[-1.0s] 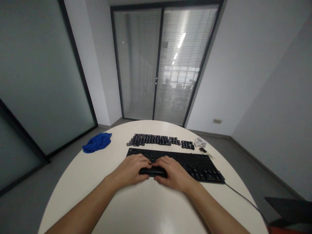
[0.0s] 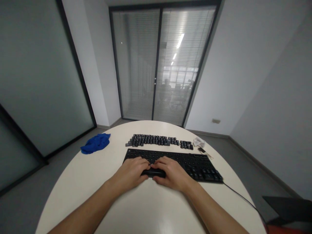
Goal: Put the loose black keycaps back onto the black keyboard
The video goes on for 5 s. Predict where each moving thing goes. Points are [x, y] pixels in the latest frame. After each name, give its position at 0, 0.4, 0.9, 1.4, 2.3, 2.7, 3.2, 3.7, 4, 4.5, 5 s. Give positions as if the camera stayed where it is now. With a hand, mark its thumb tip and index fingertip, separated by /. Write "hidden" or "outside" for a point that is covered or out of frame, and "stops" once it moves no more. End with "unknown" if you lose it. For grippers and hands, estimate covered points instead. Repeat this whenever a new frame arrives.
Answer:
small black keycap: hidden hidden hidden hidden hidden hidden [142, 144] [145, 144] [148, 151] [146, 160] [151, 164]
left hand: [149, 176]/[150, 172] [148, 175]/[151, 173] [150, 175]/[151, 172] [144, 162]/[146, 159] [139, 152]/[141, 149] [140, 147]/[141, 143] [140, 146]/[144, 143] [144, 146]/[148, 144] [146, 151]/[150, 149] [143, 161]/[147, 159] [147, 165]/[151, 156]
right hand: [155, 179]/[151, 169] [155, 178]/[150, 169] [155, 179]/[151, 169] [155, 175]/[151, 169] [156, 175]/[151, 168] [156, 175]/[151, 168] [156, 175]/[151, 168] [156, 175]/[151, 168] [156, 175]/[151, 168] [156, 175]/[151, 168] [153, 170]/[152, 162]

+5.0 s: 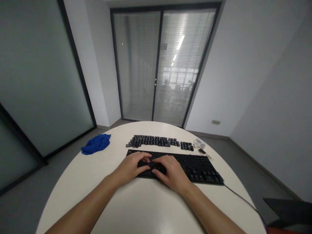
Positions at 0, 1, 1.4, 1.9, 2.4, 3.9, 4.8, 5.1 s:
left hand: [148, 166]/[152, 157] [145, 164]/[150, 162] [144, 166]/[148, 163] [145, 168]/[148, 166] [146, 168]/[150, 167] [141, 177]/[145, 169] stops
right hand: [153, 171]/[152, 163] [157, 168]/[153, 163] [157, 169]/[152, 163] [157, 169]/[153, 164] [157, 170]/[152, 166] [154, 180]/[147, 168] stops

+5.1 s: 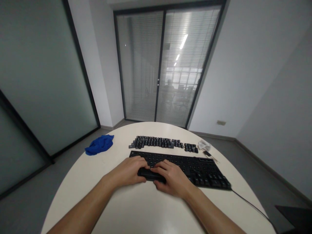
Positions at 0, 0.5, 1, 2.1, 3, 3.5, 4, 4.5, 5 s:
small black keycap: hidden hidden hidden hidden [142, 147] [142, 146] [144, 145] [149, 150] [146, 166]
left hand: [144, 180]/[147, 172] [144, 180]/[148, 171] [145, 180]/[148, 173] [145, 179]/[148, 174] [138, 151]/[140, 149] [141, 148]/[144, 146] [143, 146]/[146, 146] [147, 152]/[150, 150] [143, 167]/[147, 165]

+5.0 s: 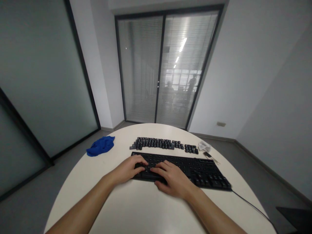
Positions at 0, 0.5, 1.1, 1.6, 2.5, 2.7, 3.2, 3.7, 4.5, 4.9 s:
left hand: [144, 168]/[148, 166] [146, 169]/[149, 169] [146, 170]/[150, 170] [146, 170]/[150, 169] [145, 170]/[148, 169] [145, 170]/[148, 169] [144, 173]/[146, 172] [141, 178]/[148, 176] [141, 179]/[146, 172] [141, 178]/[146, 172]

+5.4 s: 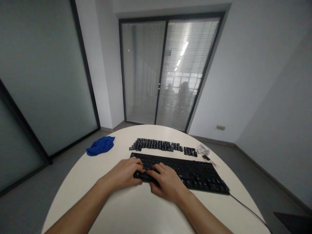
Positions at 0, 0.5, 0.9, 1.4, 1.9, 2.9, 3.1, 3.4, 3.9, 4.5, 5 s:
small black keycap: hidden hidden [139, 150] [140, 150] [149, 151] [154, 166] [154, 166] [154, 166] [156, 165] [156, 166] [152, 169]
left hand: [141, 181]/[144, 175] [142, 170]/[143, 166] [134, 152]/[136, 150] [139, 151]/[143, 150] [147, 153]/[150, 147] [152, 167]/[151, 154] [152, 168]/[151, 155] [152, 167]/[151, 155] [146, 160]/[149, 152] [145, 164]/[148, 155] [151, 172]/[151, 154]
right hand: [153, 184]/[146, 173] [153, 184]/[145, 172] [153, 184]/[146, 172] [152, 186]/[146, 173] [153, 181]/[148, 170] [157, 169]/[156, 166] [157, 169]/[156, 165] [157, 169]/[156, 166] [160, 167]/[156, 163] [158, 169]/[155, 164] [154, 172]/[150, 167]

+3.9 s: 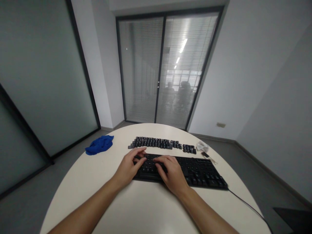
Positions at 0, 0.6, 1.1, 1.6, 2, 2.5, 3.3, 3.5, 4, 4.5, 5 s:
small black keycap: [155, 162] [155, 163] [150, 167] [152, 166] [152, 166] [141, 166] [139, 165] [139, 165] [140, 168] [141, 169] hidden
left hand: [145, 158]/[147, 149] [143, 162]/[146, 153] [150, 169]/[149, 152] [152, 167]/[152, 164] [150, 167]/[152, 164] [139, 167]/[142, 166] [139, 166]/[141, 165] [139, 167]/[141, 166] [139, 169]/[141, 168] [139, 170]/[142, 170] [138, 163]/[140, 163]
right hand: [158, 164]/[154, 161] [157, 166]/[154, 161] [153, 169]/[149, 164] [152, 170]/[155, 167] [153, 170]/[153, 168] [149, 182]/[147, 173] [151, 180]/[149, 171] [151, 180]/[149, 171] [151, 180]/[149, 172] [150, 180]/[147, 171] [147, 182]/[140, 171]

